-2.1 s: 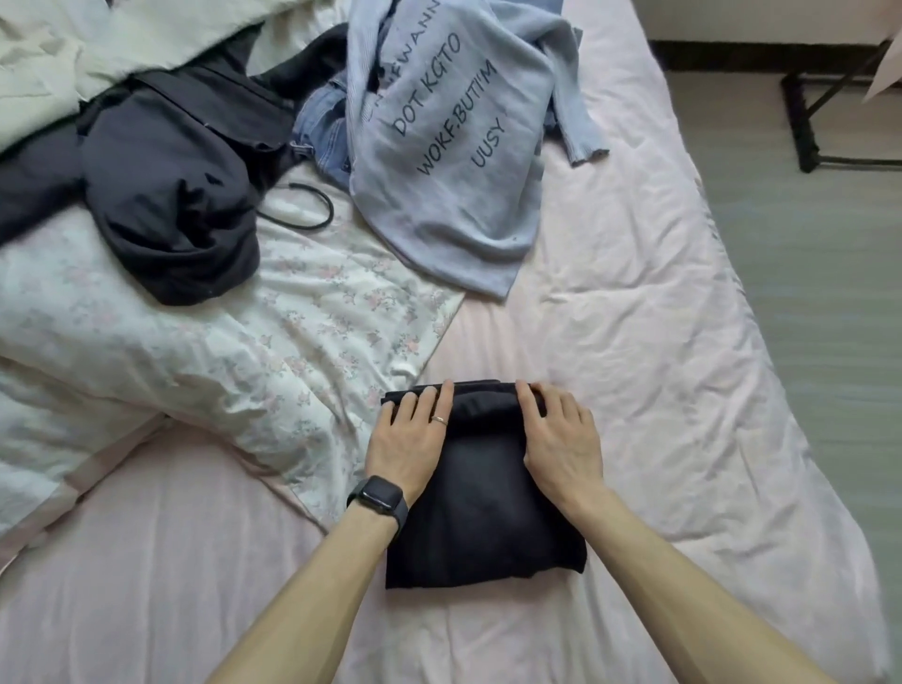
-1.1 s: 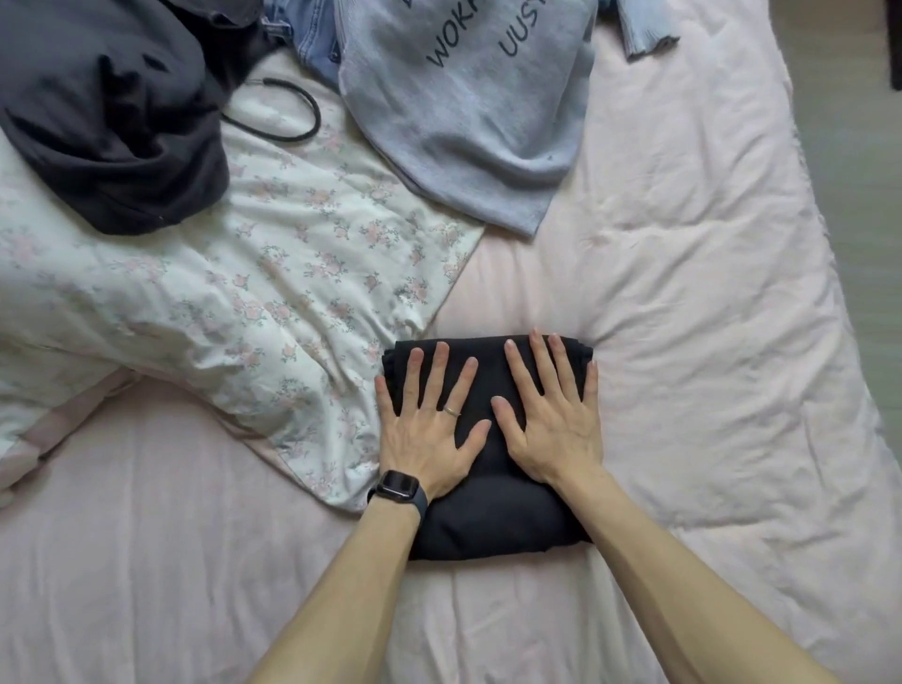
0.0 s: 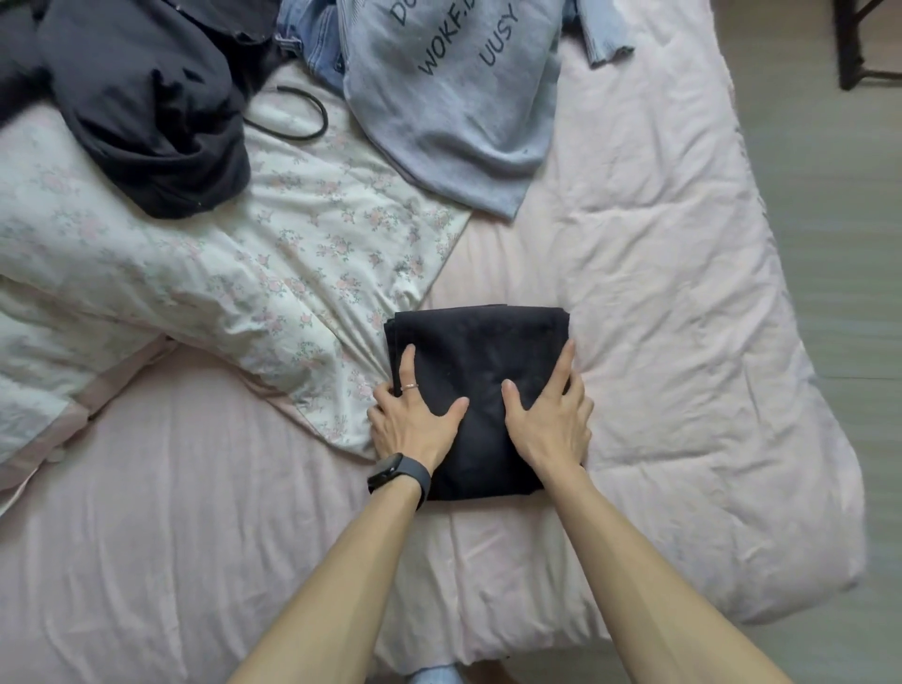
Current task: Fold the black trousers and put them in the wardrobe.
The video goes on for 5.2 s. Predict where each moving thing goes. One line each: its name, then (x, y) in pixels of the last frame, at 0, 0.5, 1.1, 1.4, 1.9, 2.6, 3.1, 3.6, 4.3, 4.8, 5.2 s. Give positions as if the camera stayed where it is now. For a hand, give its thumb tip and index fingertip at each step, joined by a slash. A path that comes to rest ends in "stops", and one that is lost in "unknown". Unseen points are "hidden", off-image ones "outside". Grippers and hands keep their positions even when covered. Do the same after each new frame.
black trousers: (481, 401) (518, 418) (499, 413) (501, 417) outside hidden hidden hidden hidden hidden hidden
left hand: (464, 397)/(406, 347) (506, 414)/(457, 355) (492, 410)/(448, 354) (486, 412)/(444, 352) unknown
right hand: (509, 382)/(575, 344) (553, 410)/(615, 370) (533, 424)/(559, 385) (542, 412)/(566, 359) unknown

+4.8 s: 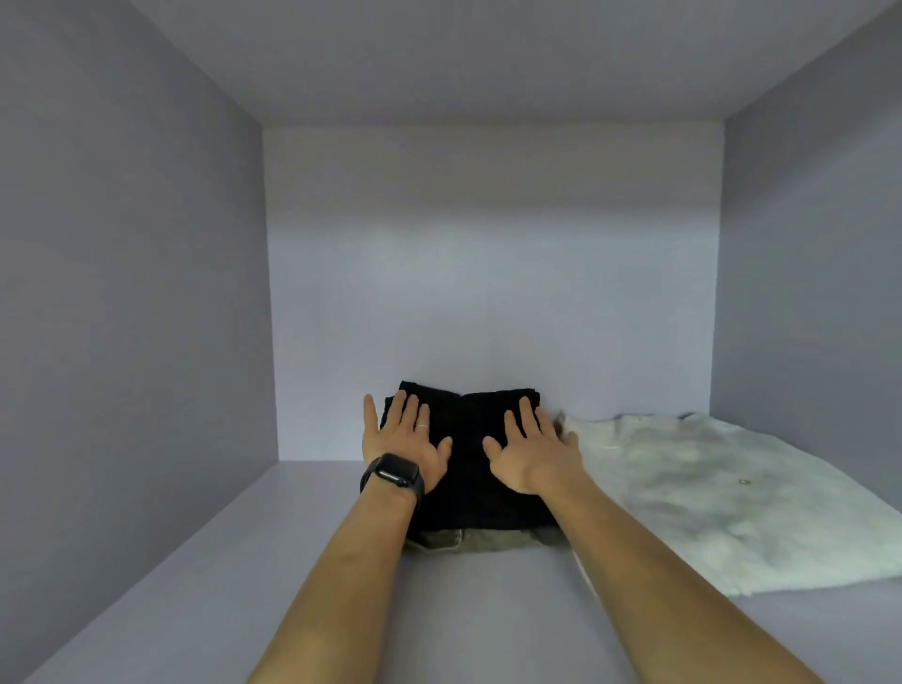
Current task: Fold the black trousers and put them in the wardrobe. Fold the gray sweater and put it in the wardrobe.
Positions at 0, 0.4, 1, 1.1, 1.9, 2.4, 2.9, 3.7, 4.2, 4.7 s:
left hand: (445, 432)/(422, 398) (442, 431)/(421, 400) (449, 454)/(435, 425) (449, 450)/(438, 430) unknown
right hand: (490, 437)/(510, 408) (489, 441)/(517, 413) (484, 452)/(496, 430) (490, 457)/(502, 431) unknown

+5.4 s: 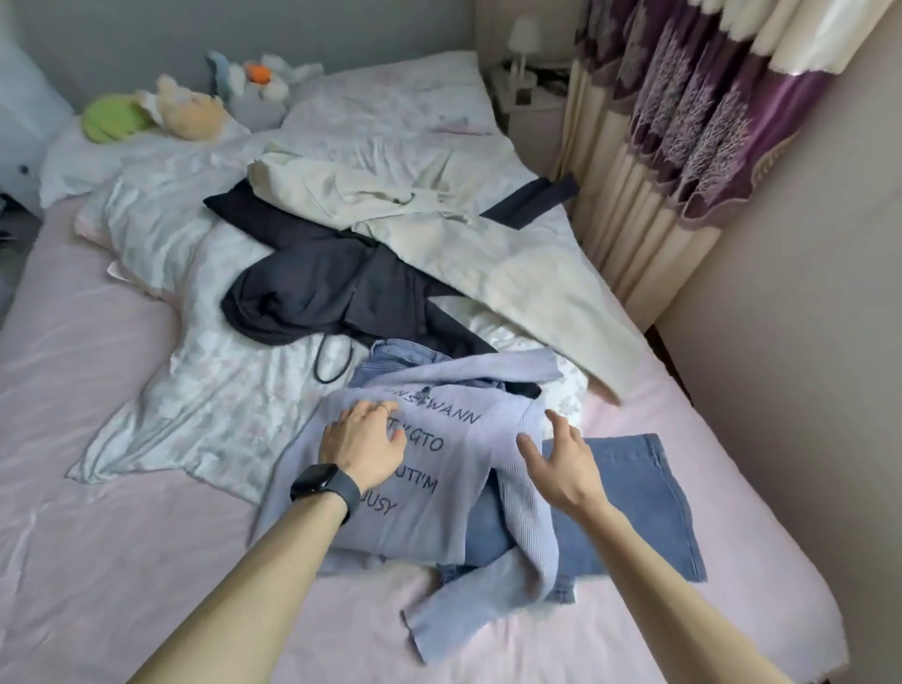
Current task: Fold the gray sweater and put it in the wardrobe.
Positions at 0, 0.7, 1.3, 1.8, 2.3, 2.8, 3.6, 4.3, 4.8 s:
gray sweater with black lettering: (416, 470) (427, 498) (404, 562) (413, 561) outside hidden outside (216, 653) (215, 637)
left hand: (397, 426)/(395, 405) (400, 488)/(394, 458) (385, 531)/(409, 506) (393, 524)/(386, 512) outside unknown
right hand: (522, 438)/(549, 416) (536, 521)/(526, 503) (462, 584)/(498, 560) (493, 615)/(515, 626) outside unknown

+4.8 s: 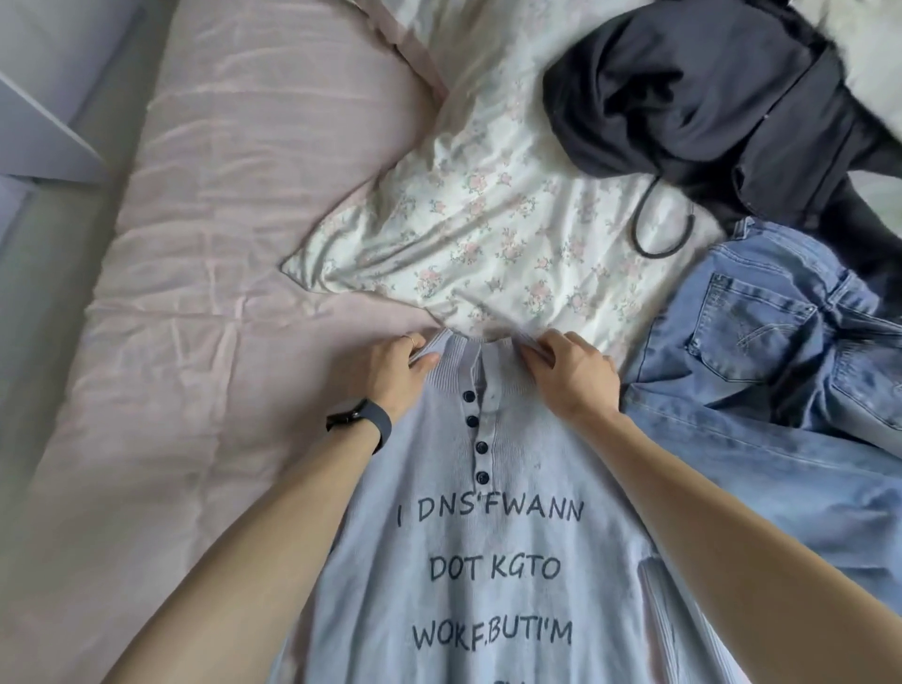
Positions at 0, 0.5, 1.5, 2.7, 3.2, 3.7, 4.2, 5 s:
gray sweater with black lettering: (490, 557) (485, 573) (465, 598) outside (709, 656) outside outside (469, 601)
left hand: (433, 350)/(418, 361) (467, 440)/(459, 387) (649, 589)/(709, 568) (901, 585)/(855, 566) outside (785, 604)/(784, 550) outside outside
right hand: (527, 344)/(544, 351) (488, 442)/(495, 395) outside outside outside outside outside outside

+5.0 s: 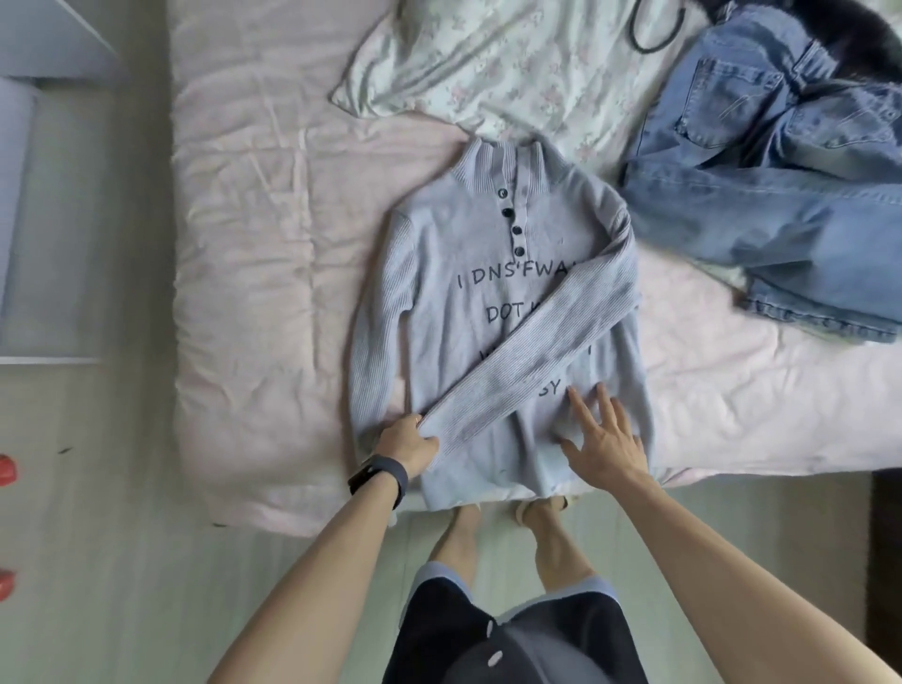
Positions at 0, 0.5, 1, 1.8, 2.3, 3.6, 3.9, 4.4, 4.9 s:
gray sweater with black lettering: (514, 338) (520, 343) (547, 328) (552, 317) (520, 333) stops
left hand: (433, 439)/(425, 428) (558, 295)/(545, 284) (631, 213)/(616, 231) (640, 212)/(626, 200) (540, 381)/(526, 342) (394, 508)/(408, 453) (461, 452)/(449, 405) (450, 480)/(443, 430) (366, 465)/(358, 462)
right hand: (560, 441)/(572, 388) (632, 318)/(623, 322) (641, 296)/(646, 306) (658, 302)/(662, 303) (578, 319)/(598, 272) (554, 477)/(560, 420) (510, 433)/(515, 386) (511, 422)/(501, 381) (378, 438)/(390, 422)

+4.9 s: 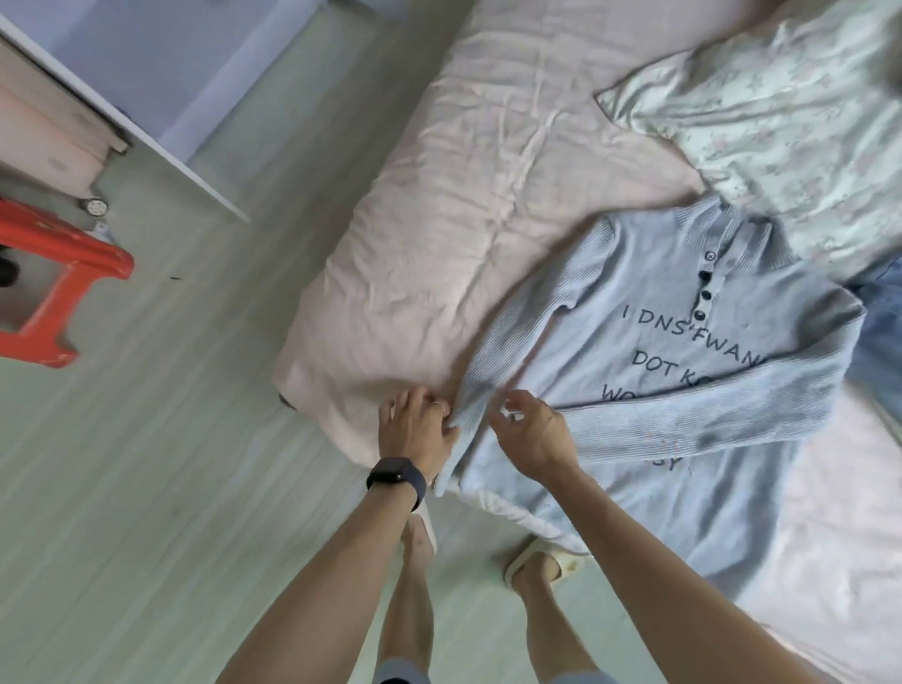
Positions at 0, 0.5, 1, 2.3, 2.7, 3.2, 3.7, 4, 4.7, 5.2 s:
gray sweater with black lettering: (660, 388) (628, 376) (631, 374) (677, 399) (677, 399) (677, 399) (660, 384) (664, 371) (673, 380) (673, 380)
left hand: (455, 424)/(445, 418) (322, 348)/(341, 342) (322, 334)/(309, 334) (625, 476)/(646, 434) (613, 466)/(648, 429) (599, 348)/(593, 314) (542, 311)/(537, 310) (575, 288)/(556, 278) (597, 281)/(617, 244) (644, 324)/(658, 285)
right hand: (489, 404)/(499, 397) (410, 333)/(414, 346) (400, 346)/(418, 304) (690, 608)/(717, 560) (677, 619)/(684, 566) (651, 319)/(678, 307) (628, 256)/(621, 254) (642, 202)/(631, 217) (599, 335)/(633, 296) (688, 391)/(710, 366)

